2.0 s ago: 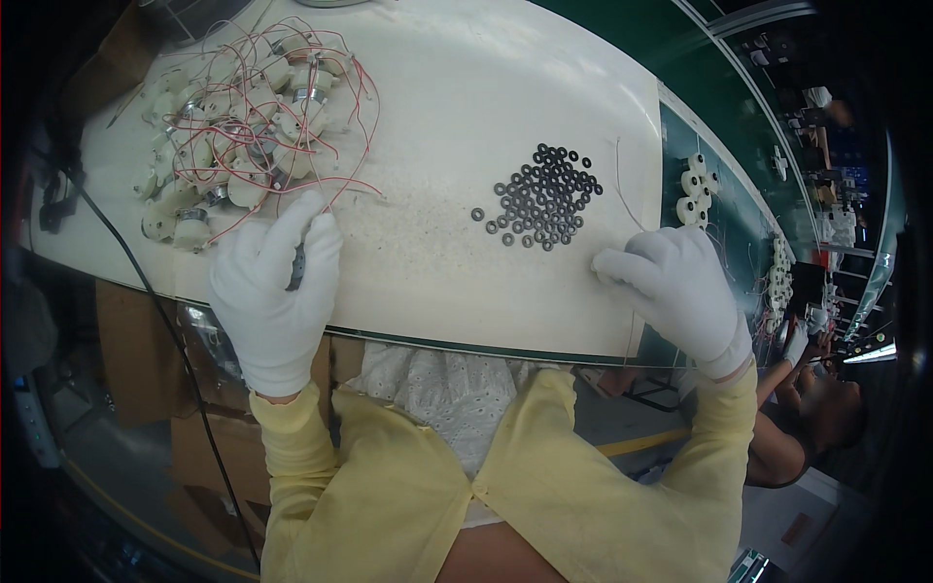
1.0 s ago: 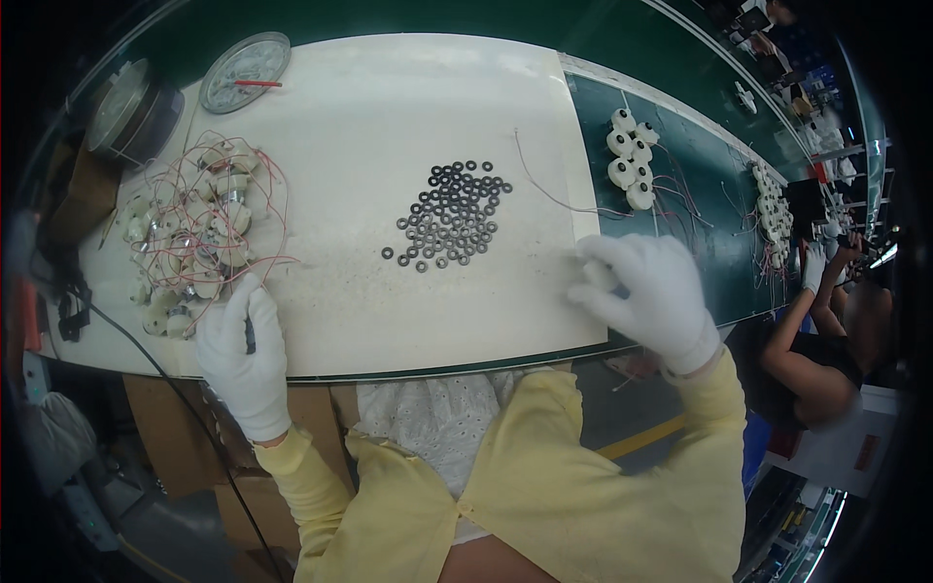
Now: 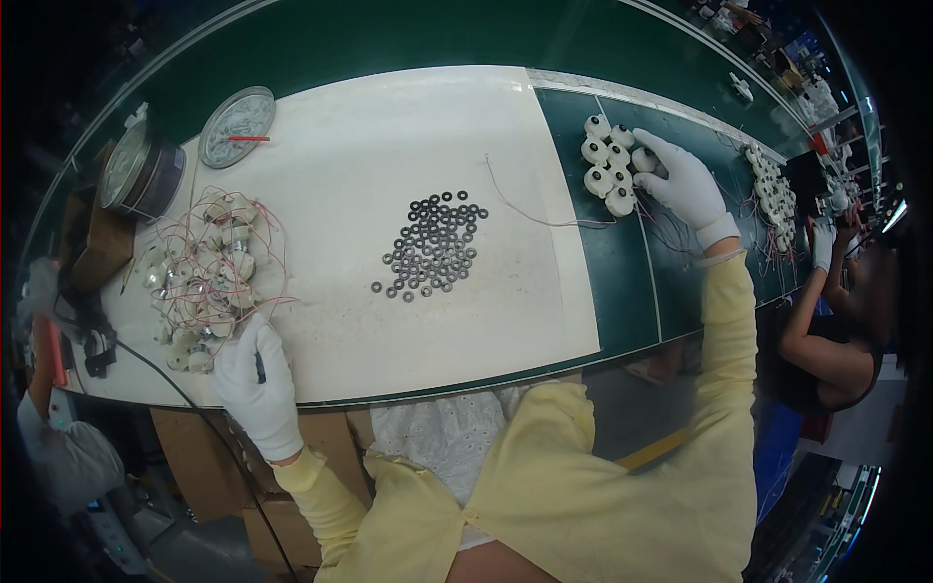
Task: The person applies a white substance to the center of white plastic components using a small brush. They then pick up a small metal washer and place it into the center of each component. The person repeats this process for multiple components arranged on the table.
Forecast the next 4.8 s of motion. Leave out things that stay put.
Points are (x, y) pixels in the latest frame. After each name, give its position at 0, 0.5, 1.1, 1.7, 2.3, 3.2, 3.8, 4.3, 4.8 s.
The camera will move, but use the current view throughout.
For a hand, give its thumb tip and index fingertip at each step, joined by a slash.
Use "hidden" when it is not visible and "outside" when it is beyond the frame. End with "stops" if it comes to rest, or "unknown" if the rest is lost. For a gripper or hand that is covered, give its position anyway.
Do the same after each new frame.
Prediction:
white plastic motor component with wires: (259, 366) (264, 360) (313, 421) (711, 397) (652, 328) (536, 262) (519, 246) (504, 253) (525, 293)
white plastic motor component with wires: hidden hidden hidden (195, 370) (246, 353) (279, 348) stops
left hand: (268, 333)/(260, 316) (271, 334)/(263, 313) (293, 407)/(230, 359) (204, 360)/(183, 353) (259, 341)/(237, 332) (296, 328)/(277, 330) stops
right hand: (642, 180)/(638, 130) (647, 169)/(643, 136) (422, 377)/(354, 368) (720, 481)/(654, 455) (682, 340)/(622, 341) (545, 280)/(526, 247) (523, 257)/(515, 229) (506, 261)/(495, 233) (526, 298)/(518, 275)

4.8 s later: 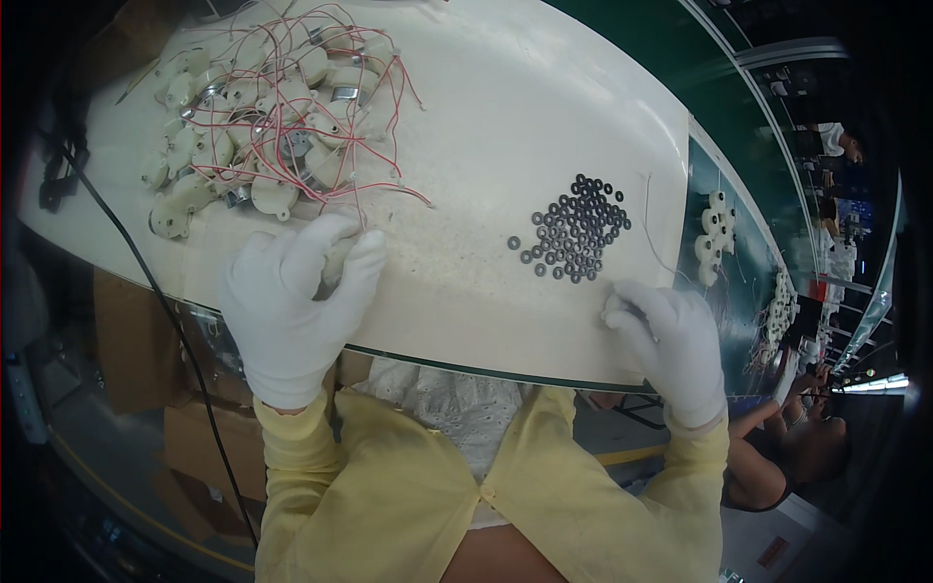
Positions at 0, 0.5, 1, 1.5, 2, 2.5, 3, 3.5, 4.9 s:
white plastic motor component with wires: (617, 310) (646, 295) (738, 288) (720, 261) stops
white plastic motor component with wires: (337, 262) (342, 262) (333, 262) (320, 259) (328, 291) outside (702, 413) (707, 404) (627, 285)
left hand: (365, 239)/(350, 229) (355, 237)/(345, 219) (345, 237)/(333, 222) (328, 238)/(320, 216) (330, 276)/(315, 239) (535, 471)/(562, 396) (402, 9)/outside (430, 167)/(412, 137) (482, 337)/(469, 307)
right hand: (616, 315)/(622, 293) (669, 288)/(673, 272) (719, 285)/(744, 263) (713, 274)/(732, 249) (729, 303)/(746, 282) (550, 449)/(551, 439) (671, 332)/(643, 296) (669, 328)/(658, 316) (626, 295)/(632, 253)

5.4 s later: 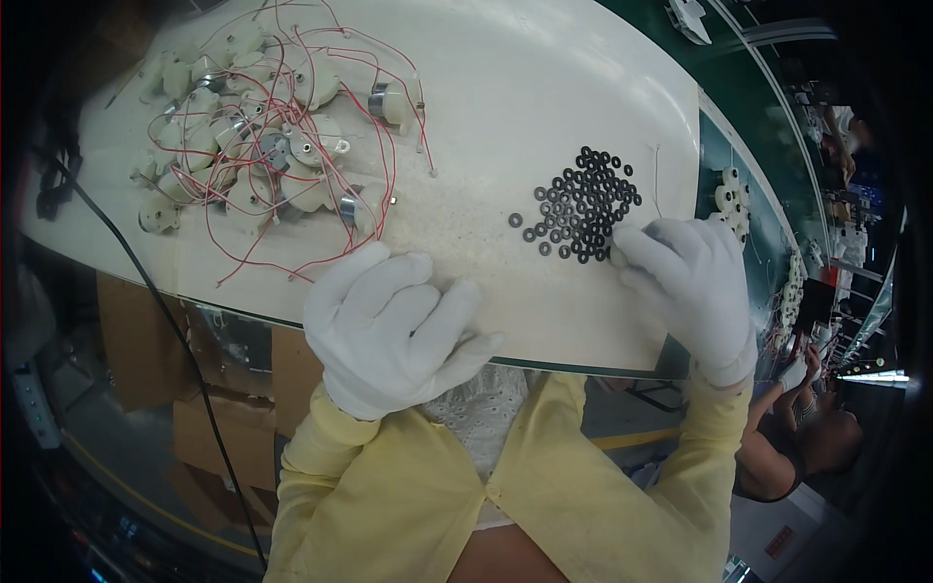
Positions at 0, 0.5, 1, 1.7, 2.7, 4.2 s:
white plastic motor component with wires: (624, 257) (626, 281) (665, 286) (737, 271) (735, 264) (735, 264)
white plastic motor component with wires: hidden hidden hidden hidden (580, 358) (629, 271)
white plastic motor component with wires: (364, 208) (364, 208) (364, 208) (364, 208) (364, 208) (426, 241)
left hand: (487, 324)/(465, 293) (460, 313)/(467, 290) (455, 307)/(464, 289) (453, 318)/(466, 291) (574, 352)/(608, 309) (429, 256)/(424, 218)
right hand: (636, 272)/(628, 243) (636, 296)/(638, 286) (688, 293)/(690, 271) (723, 285)/(745, 253) (540, 371)/(582, 365) (640, 270)/(626, 240)

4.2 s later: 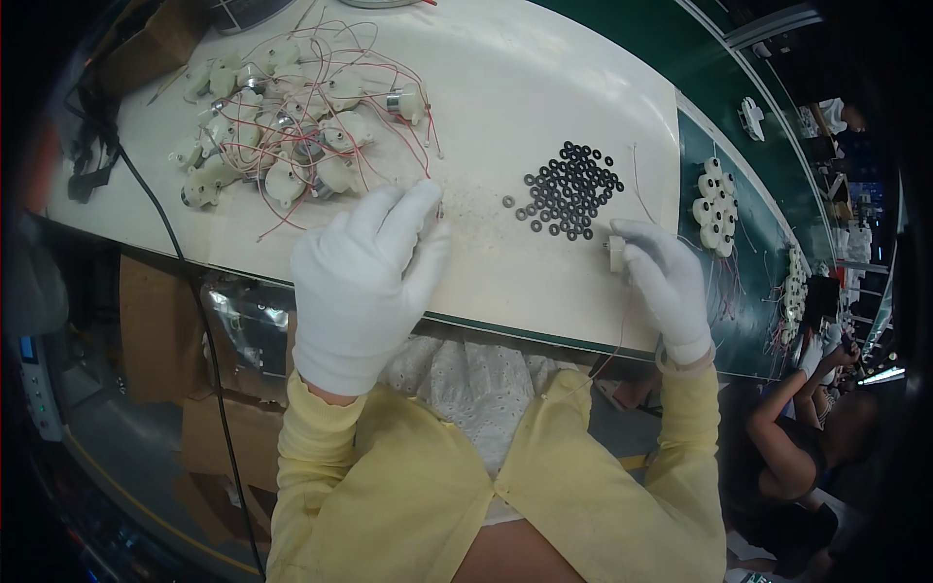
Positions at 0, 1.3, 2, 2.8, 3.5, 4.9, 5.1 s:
white plastic motor component with wires: (620, 255) (592, 273) (647, 264) (749, 223) (745, 205) stops
white plastic motor component with wires: (432, 222) (432, 243) (418, 235) (399, 243) hidden (629, 241) (621, 226)
left hand: (434, 234)/(429, 198) (453, 249)/(434, 203) (444, 248)/(431, 200) (424, 251)/(414, 200) (504, 329)/(481, 277) (428, 255)/(446, 210) (435, 267)/(454, 214)
right hand: (628, 252)/(615, 228) (592, 286)/(600, 264) (657, 273)/(682, 231) (735, 232)/(746, 202) (799, 208)/(786, 173) (627, 242)/(628, 206) (616, 236)/(613, 204)

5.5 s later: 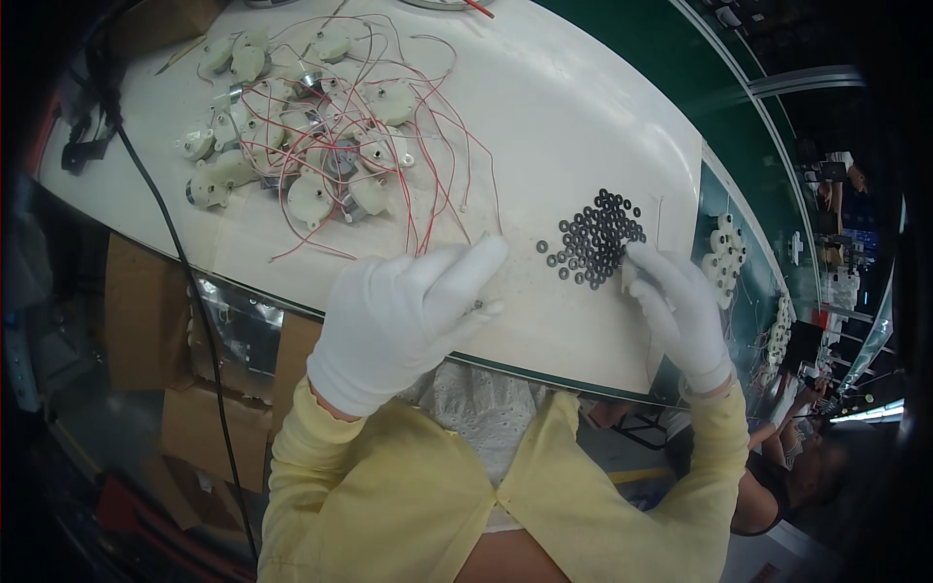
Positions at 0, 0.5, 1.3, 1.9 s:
white plastic motor component with wires: (634, 275) (641, 263) (643, 308) (663, 329)
white plastic motor component with wires: (474, 306) (477, 309) (467, 297) (433, 279)
left hand: (475, 309)/(484, 248) (477, 312)/(486, 254) (470, 304)/(482, 242) (449, 291)/(456, 236)
right hand: (638, 286)/(634, 247) (642, 284)/(627, 252) (651, 313)/(644, 292) (649, 334)/(672, 303)

